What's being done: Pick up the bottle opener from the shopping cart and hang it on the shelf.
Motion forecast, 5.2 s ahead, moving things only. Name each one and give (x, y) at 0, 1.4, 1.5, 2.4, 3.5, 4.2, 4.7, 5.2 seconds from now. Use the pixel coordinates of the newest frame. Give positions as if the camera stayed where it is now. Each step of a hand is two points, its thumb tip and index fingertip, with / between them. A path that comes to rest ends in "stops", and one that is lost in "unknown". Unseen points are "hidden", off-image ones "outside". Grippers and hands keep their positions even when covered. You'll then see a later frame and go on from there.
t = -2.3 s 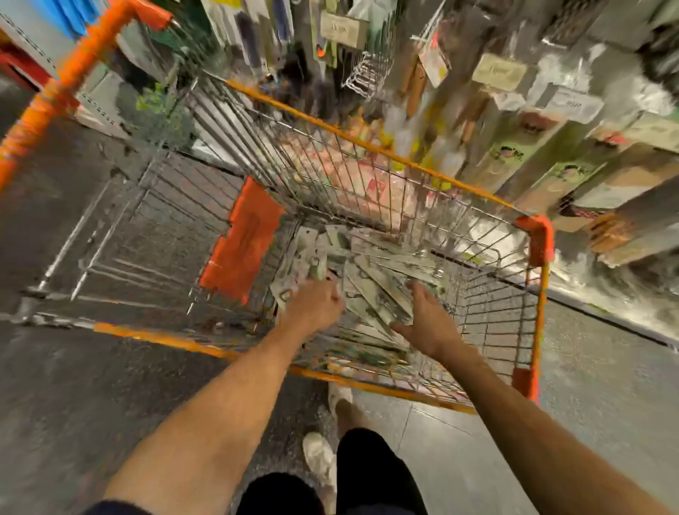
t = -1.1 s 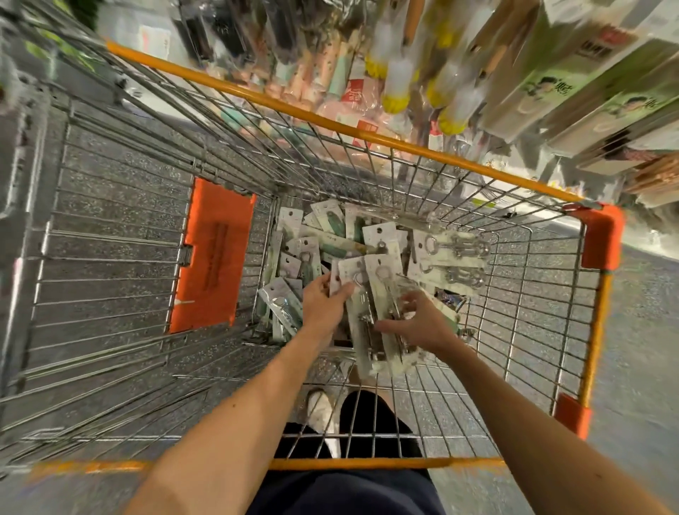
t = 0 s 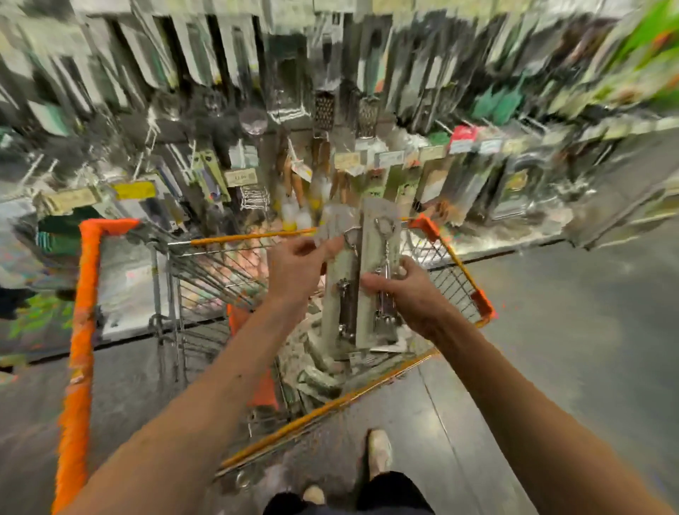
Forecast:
packaged metal corkscrew: (339, 281) outside outside outside outside outside outside outside
packaged metal corkscrew: (367, 278) outside outside outside outside outside stops
packaged metal corkscrew: (383, 273) outside outside outside outside outside outside outside
left hand: (343, 242)/(339, 249) outside outside outside outside outside outside outside
right hand: (360, 284)/(371, 267) outside outside outside outside outside outside outside

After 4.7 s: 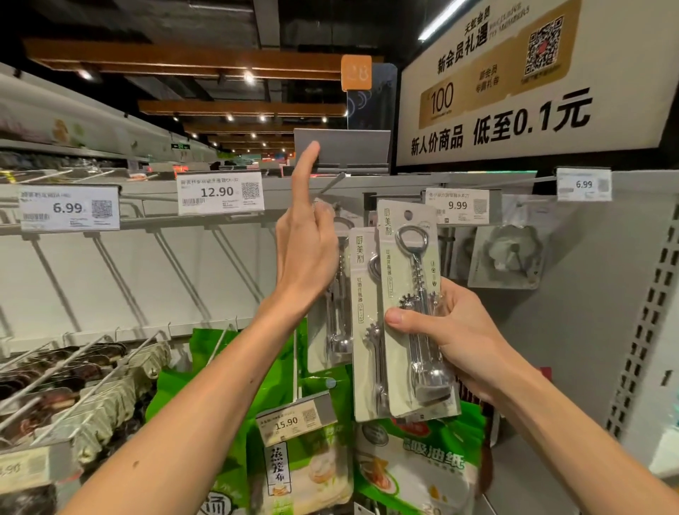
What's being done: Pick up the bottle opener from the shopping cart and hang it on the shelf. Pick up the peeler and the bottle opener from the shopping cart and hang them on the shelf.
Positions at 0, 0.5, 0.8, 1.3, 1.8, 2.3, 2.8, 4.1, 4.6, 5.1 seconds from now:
packaged metal corkscrew: (334, 295) (331, 281) (331, 281) hidden hidden hidden hidden hidden hidden hidden
packaged metal corkscrew: (367, 324) (365, 323) (351, 326) (347, 292) (343, 287) (330, 282) (330, 282) hidden hidden hidden
packaged metal corkscrew: (416, 308) (410, 307) (396, 308) (409, 286) (401, 290) (385, 305) (358, 301) (325, 291) hidden hidden
left hand: (322, 203)/(310, 140) (324, 212)/(314, 151) (357, 242)/(324, 152) (328, 221)/(308, 148) (318, 223)/(307, 153) (328, 219)/(306, 146) (341, 234)/(308, 150) (179, 470)/(124, 513) unknown
right hand: (386, 325)/(389, 290) (386, 330)/(389, 291) (369, 332)/(374, 292) (375, 305)/(398, 274) (368, 308)/(389, 273) (357, 321)/(375, 287) (361, 258)/(357, 268) (221, 492)/(238, 486) unknown

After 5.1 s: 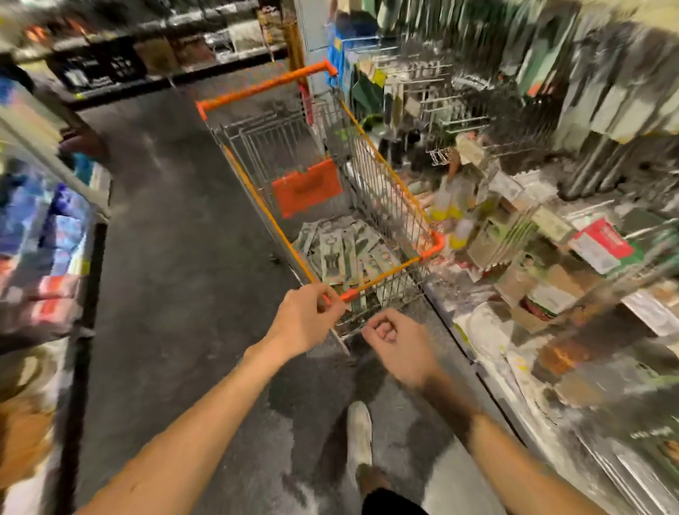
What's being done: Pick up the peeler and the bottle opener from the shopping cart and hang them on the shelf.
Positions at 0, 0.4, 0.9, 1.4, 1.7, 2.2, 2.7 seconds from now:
packaged metal corkscrew: hidden hidden (334, 278) (334, 278) (335, 271) (333, 246) (315, 247)
packaged light green peeler: hidden hidden hidden hidden (346, 250) (337, 237) (320, 234)
left hand: (343, 303)/(340, 312) (329, 233)/(327, 235) (329, 227)/(324, 230) (337, 238)/(327, 245) (342, 231)/(334, 243) (347, 203)/(339, 225) (334, 219)/(328, 223)
right hand: (363, 332)/(369, 336) (339, 249)/(343, 253) (340, 237)/(346, 240) (326, 245)/(353, 252) (332, 250)/(340, 257) (343, 221)/(343, 231) (351, 238)/(363, 244)

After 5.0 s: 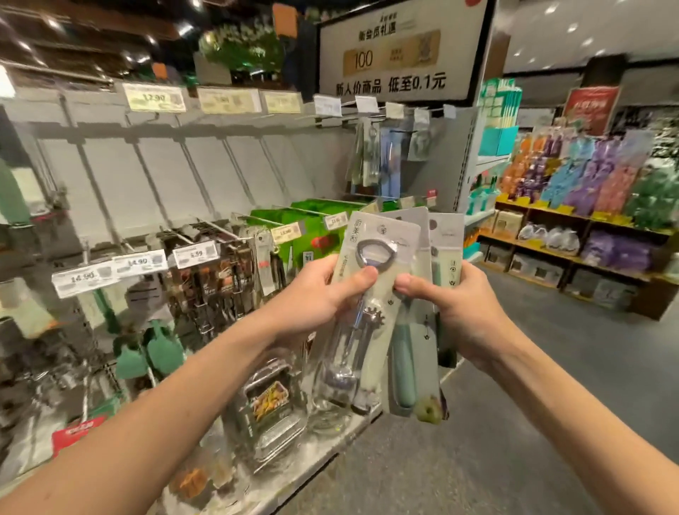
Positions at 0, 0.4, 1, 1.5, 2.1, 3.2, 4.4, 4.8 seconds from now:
packaged metal corkscrew: (361, 313) (392, 237) (397, 197) (381, 178) (381, 161) (381, 153) stops
packaged light green peeler: (412, 319) (426, 229) (440, 173) (429, 158) (424, 153) (434, 152) (364, 167) (352, 157)
packaged green peeler with black head: (447, 292) (449, 209) (453, 157) (441, 145) (433, 139) (440, 143) (379, 170) (372, 167)
24.90 price tag holder: (395, 110) (395, 110) (395, 110) (395, 110) (400, 98) (396, 111) stops
left hand: (373, 270)/(375, 270) (405, 195)/(408, 197) (413, 155)/(413, 155) (397, 142)/(394, 133) (397, 126)/(391, 99) (396, 131)/(392, 120) (354, 148)/(351, 138) (341, 133)/(330, 107)
right hand: (395, 283)/(406, 255) (413, 206)/(426, 193) (429, 160)/(436, 151) (421, 148)/(425, 139) (415, 144)/(418, 137) (428, 142)/(421, 138) (370, 147)/(363, 150) (363, 145)/(357, 147)

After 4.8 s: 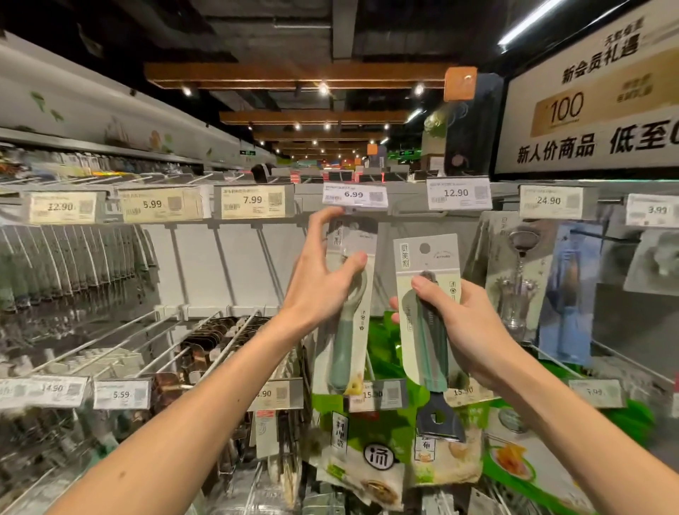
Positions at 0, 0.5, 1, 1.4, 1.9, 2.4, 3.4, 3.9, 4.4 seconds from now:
packaged light green peeler: (346, 313) (350, 291) (348, 268) (348, 268) hidden hidden hidden hidden hidden
packaged green peeler with black head: (431, 331) (425, 324) (429, 327) (402, 358) outside outside (22, 285) (72, 268) (1, 272)
6.99 price tag holder: (355, 195) (355, 168) (356, 169) (363, 204) hidden hidden hidden hidden hidden
left hand: (367, 252)/(346, 204) (369, 241)/(336, 171) (367, 252)/(332, 174) (340, 273)/(339, 271) outside outside (33, 276)/(38, 282) (81, 270)/(78, 272) outside
right hand: (414, 280)/(402, 280) (411, 272)/(396, 273) (410, 270)/(395, 272) (377, 305)/(366, 303) (2, 435)/(23, 398) outside (42, 270)/(40, 283) (81, 265)/(92, 277) (21, 316)/(33, 315)

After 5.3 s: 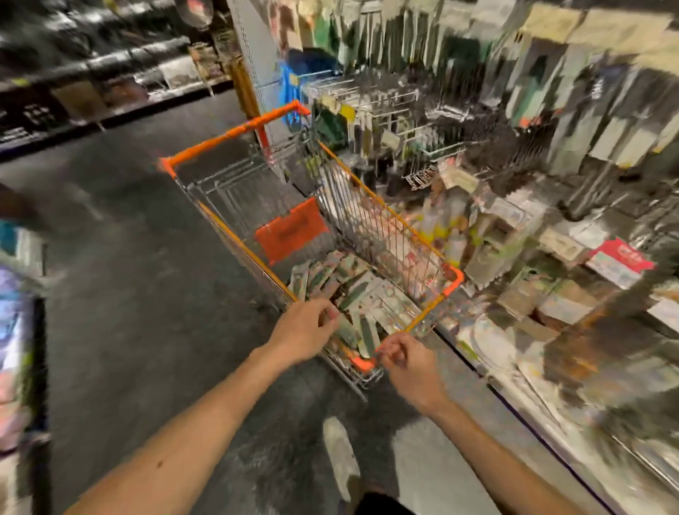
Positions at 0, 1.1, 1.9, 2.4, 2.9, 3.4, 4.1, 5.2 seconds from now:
green bottle opener packs: hidden (299, 273) (301, 285) (305, 281) (316, 243) (302, 213) (314, 257) hidden
packaged green curved peeler: hidden (341, 259) (337, 269) (346, 257) (344, 239) (326, 221) (332, 332) hidden
left hand: (339, 317)/(338, 321) (303, 268)/(293, 272) (307, 281)/(296, 278) (312, 279)/(308, 273) (321, 242)/(318, 239) (316, 207)/(323, 203) (319, 240)/(367, 241) unknown
right hand: (385, 359)/(388, 359) (339, 271)/(340, 275) (330, 278)/(343, 282) (333, 277)/(341, 277) (328, 257)/(337, 256) (290, 242)/(316, 235) (315, 319)/(337, 317) unknown

